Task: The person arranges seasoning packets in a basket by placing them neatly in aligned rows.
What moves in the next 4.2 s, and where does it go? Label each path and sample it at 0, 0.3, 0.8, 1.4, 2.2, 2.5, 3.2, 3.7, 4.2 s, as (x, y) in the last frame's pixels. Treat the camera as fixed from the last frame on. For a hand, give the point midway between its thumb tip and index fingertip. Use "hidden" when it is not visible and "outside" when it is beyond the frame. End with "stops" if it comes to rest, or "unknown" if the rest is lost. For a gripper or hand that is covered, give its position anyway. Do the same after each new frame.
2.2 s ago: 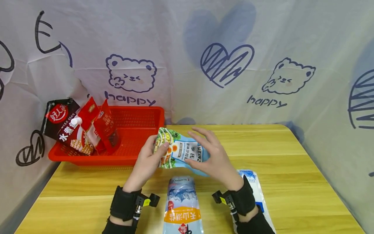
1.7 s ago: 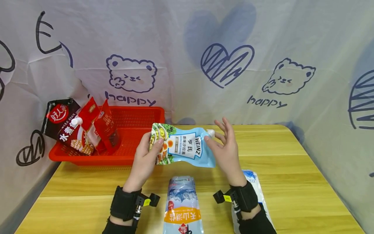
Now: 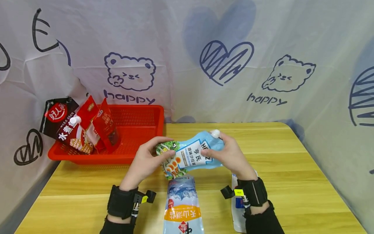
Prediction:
light blue Heinz dressing pouch: (190, 155) (191, 161) (189, 162) (185, 146) (187, 141) (189, 142) (188, 152) (185, 159) (173, 147)
left hand: (173, 145) (179, 155) (177, 154) (170, 144) (171, 142) (170, 141) (171, 141) (174, 147) (163, 137)
right hand: (200, 143) (198, 147) (196, 147) (201, 134) (185, 142) (188, 142) (189, 152) (187, 158) (181, 145)

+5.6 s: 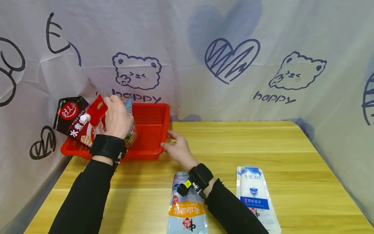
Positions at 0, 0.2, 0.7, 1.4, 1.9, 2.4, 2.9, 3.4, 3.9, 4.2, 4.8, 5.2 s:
light blue Heinz dressing pouch: (130, 125) (130, 128) (128, 131) (129, 132) (127, 130) (124, 127) stops
left hand: (126, 109) (125, 111) (123, 113) (125, 111) (142, 116) (152, 146) (154, 151) stops
right hand: (164, 136) (163, 137) (163, 137) (163, 138) (163, 138) (163, 138) (165, 138) (190, 134) (234, 141) (247, 154) (247, 170) (248, 170)

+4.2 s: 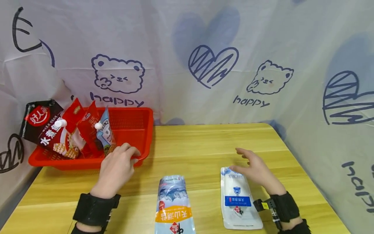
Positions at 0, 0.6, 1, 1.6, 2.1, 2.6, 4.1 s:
white salt packet with blue stripe: (238, 196) (239, 197) (238, 197) (230, 185) (212, 166) (187, 156) (169, 153)
left hand: (139, 156) (139, 157) (139, 157) (139, 157) (139, 156) (140, 156) (165, 149)
right hand: (229, 155) (230, 170) (230, 170) (229, 159) (218, 142) (200, 134) (185, 136)

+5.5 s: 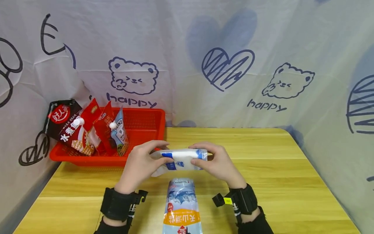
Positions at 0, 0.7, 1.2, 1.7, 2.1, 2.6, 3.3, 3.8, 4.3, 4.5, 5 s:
white salt packet with blue stripe: (179, 161) (178, 150) (177, 152) (178, 159) (179, 159) (181, 153) (180, 153) (165, 134) (141, 115) (138, 116) (132, 124)
left hand: (171, 151) (167, 147) (167, 146) (171, 152) (173, 152) (170, 146) (170, 150) (155, 133) (132, 112) (130, 112) (127, 119)
right hand: (189, 153) (194, 146) (191, 147) (183, 154) (183, 153) (187, 147) (186, 146) (182, 137) (168, 140) (163, 141) (158, 143)

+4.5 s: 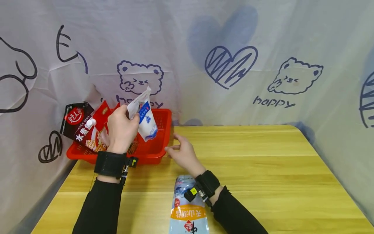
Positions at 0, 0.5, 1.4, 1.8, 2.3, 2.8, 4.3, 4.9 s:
white salt packet with blue stripe: (145, 116) (139, 124) (141, 130) (141, 131) (140, 133) (139, 133) (136, 132) (136, 132)
light blue salt packet with orange stripe: (189, 208) (189, 208) (189, 208) (189, 208) (189, 208) (189, 208) (188, 206) (189, 199)
left hand: (137, 113) (135, 119) (136, 121) (137, 123) (135, 125) (135, 123) (164, 152) (165, 151)
right hand: (169, 139) (164, 141) (164, 142) (164, 142) (164, 142) (166, 141) (187, 180) (196, 172)

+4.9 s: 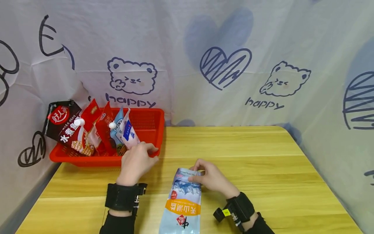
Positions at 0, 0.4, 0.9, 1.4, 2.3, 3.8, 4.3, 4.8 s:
light blue salt packet with orange stripe: (183, 201) (187, 177) (186, 156) (188, 149) (186, 149) (188, 159) (186, 160) (186, 164)
left hand: (158, 152) (158, 152) (158, 151) (170, 142) (179, 153) (176, 155) (175, 155) (180, 159)
right hand: (190, 173) (199, 155) (202, 141) (207, 138) (204, 137) (198, 146) (194, 150) (187, 158)

